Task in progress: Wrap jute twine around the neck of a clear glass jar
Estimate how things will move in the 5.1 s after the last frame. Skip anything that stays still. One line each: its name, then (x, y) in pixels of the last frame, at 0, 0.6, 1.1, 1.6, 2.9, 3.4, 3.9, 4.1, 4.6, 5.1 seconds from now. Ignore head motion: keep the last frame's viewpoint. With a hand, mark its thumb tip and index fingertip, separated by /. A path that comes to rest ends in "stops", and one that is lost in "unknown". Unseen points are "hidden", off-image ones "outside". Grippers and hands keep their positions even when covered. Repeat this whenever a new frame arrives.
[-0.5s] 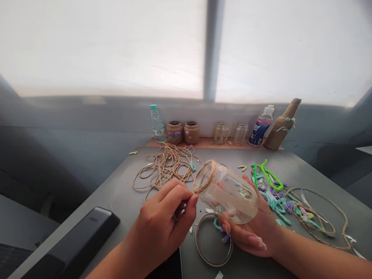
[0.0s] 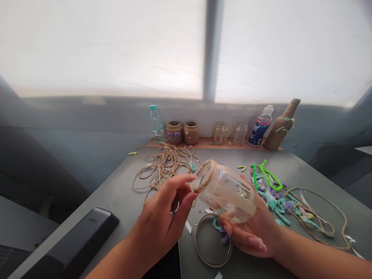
clear glass jar: (225, 192) (222, 197) (224, 201) (224, 198) (221, 202) (221, 205) (226, 201) (225, 202) (215, 204) (217, 210)
left hand: (189, 196)/(196, 187) (188, 195)/(198, 191) (195, 194)/(201, 191) (195, 195)/(203, 180) (194, 198)/(204, 197) (197, 201)/(203, 205) (194, 198)/(208, 189) (193, 197)/(206, 193) (194, 197)/(203, 199) (199, 201)/(206, 206)
right hand: (239, 178)/(221, 213) (247, 185)/(216, 186) (239, 187)/(214, 193) (239, 185)/(215, 191) (236, 189)/(211, 193) (236, 191)/(212, 195) (239, 182)/(214, 196) (238, 181)/(212, 195) (227, 209)/(220, 180) (220, 227)/(211, 193)

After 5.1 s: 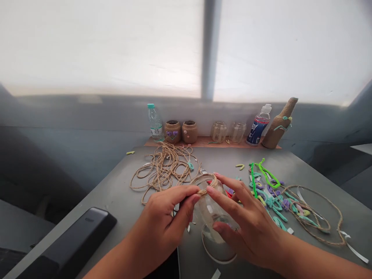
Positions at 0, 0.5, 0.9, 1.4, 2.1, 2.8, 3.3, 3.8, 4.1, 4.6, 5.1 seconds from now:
clear glass jar: (215, 208) (214, 206) (215, 198) (214, 198) (216, 199) (218, 199) (219, 199) (215, 190) (217, 189) (216, 187) (218, 185)
left hand: (197, 199)/(204, 204) (194, 197)/(202, 197) (191, 191)/(200, 180) (188, 195)/(197, 172) (186, 190)/(195, 173) (187, 198)/(197, 179) (189, 190)/(197, 180) (190, 187)/(193, 185) (190, 186)/(195, 177) (187, 187)/(193, 182) (189, 188)/(196, 176)
right hand: (217, 224)/(208, 191) (210, 244)/(218, 183) (211, 230)/(219, 175) (210, 232)/(218, 176) (222, 232)/(218, 178) (231, 221)/(214, 183) (233, 216)/(214, 184) (225, 210)/(217, 179) (228, 200)/(216, 181) (235, 202)/(211, 181) (239, 188)/(212, 185)

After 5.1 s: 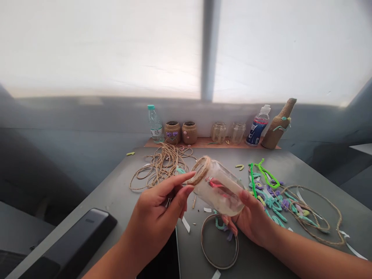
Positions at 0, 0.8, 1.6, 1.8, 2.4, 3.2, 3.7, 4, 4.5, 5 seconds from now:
clear glass jar: (218, 186) (218, 190) (215, 194) (212, 190) (215, 186) (217, 185) (217, 186) (215, 185) (218, 186) (217, 188)
left hand: (189, 189)/(196, 176) (187, 191)/(196, 185) (186, 188)/(191, 189) (188, 188)/(192, 191) (188, 188)/(196, 176) (192, 196)/(200, 177) (190, 191)/(196, 185) (190, 192)/(196, 190) stops
right hand: (238, 188)/(212, 186) (237, 184)/(213, 190) (242, 191)/(209, 191) (227, 208)/(213, 182) (232, 191)/(217, 179) (235, 187)/(215, 183) (237, 183)/(209, 185) (241, 186)/(208, 187) (237, 183)/(216, 187) (240, 179)/(207, 190)

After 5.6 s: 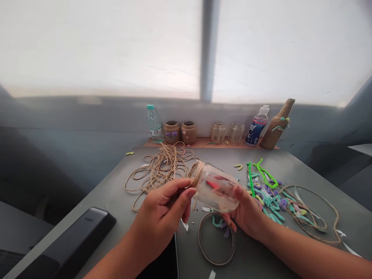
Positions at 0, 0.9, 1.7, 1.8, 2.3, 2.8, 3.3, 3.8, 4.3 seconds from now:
clear glass jar: (214, 187) (212, 196) (212, 192) (210, 192) (210, 192) (219, 178) (223, 178) (214, 190) (225, 188)
tangled jute twine: (161, 168) (168, 168) (166, 166) (166, 167) (164, 170) (172, 170) (164, 170) (163, 184) (158, 164)
left hand: (192, 191)/(197, 189) (188, 209)/(197, 194) (187, 205)/(196, 207) (185, 202)/(193, 202) (184, 202)/(187, 181) (165, 163)/(167, 163) (157, 113)/(157, 115) (198, 151)/(206, 160) (204, 188)/(211, 190)
right hand: (233, 187)/(215, 185) (229, 179)/(202, 195) (231, 175)/(200, 203) (232, 179)/(201, 202) (225, 195)/(207, 184) (236, 175)/(213, 180) (240, 176)/(214, 180) (232, 190)/(208, 184) (242, 176)/(211, 191)

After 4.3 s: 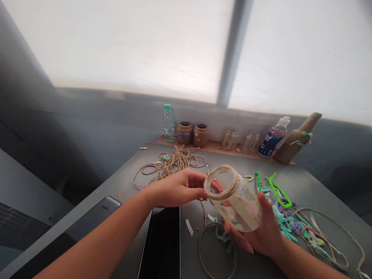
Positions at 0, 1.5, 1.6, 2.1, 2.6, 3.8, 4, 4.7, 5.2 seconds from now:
clear glass jar: (234, 199) (235, 189) (234, 191) (227, 201) (231, 204) (230, 202) (226, 206) (229, 205) (224, 199)
tangled jute twine: (171, 165) (178, 169) (179, 170) (177, 171) stops
left hand: (215, 197)/(221, 199) (231, 189)/(233, 179) (232, 189)/(233, 188) (213, 195)/(211, 213) (212, 195)/(212, 197) (209, 192)/(216, 183) (203, 195)/(208, 194) (201, 197)/(209, 186) (202, 195)/(206, 194)
right hand: (254, 189)/(220, 199) (262, 186)/(227, 188) (259, 191)/(225, 189) (249, 190)/(220, 202) (252, 192)/(219, 208) (243, 185)/(217, 213) (246, 188)/(214, 198) (250, 204)/(223, 197) (245, 219)/(220, 193)

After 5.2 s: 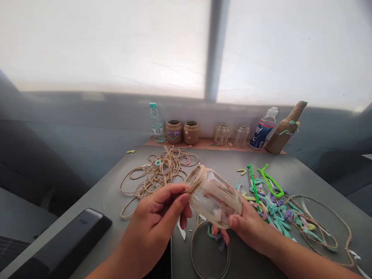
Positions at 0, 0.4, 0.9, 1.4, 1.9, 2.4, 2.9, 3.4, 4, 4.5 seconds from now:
left hand: (189, 197)/(194, 194) (192, 199)/(197, 190) (194, 196)/(193, 194) (192, 197)/(194, 198) (196, 198)/(192, 196) (196, 198)/(191, 198) (195, 198)/(191, 192) (194, 199)/(184, 197) (193, 197)/(190, 208) (195, 200)/(191, 212)
right hand: (236, 217)/(211, 191) (237, 198)/(213, 194) (240, 192)/(213, 197) (239, 182)/(210, 201) (239, 184)/(210, 201) (242, 182)/(213, 209) (233, 198)/(209, 196) (241, 186)/(216, 199) (240, 184)/(210, 196) (239, 183)/(210, 195)

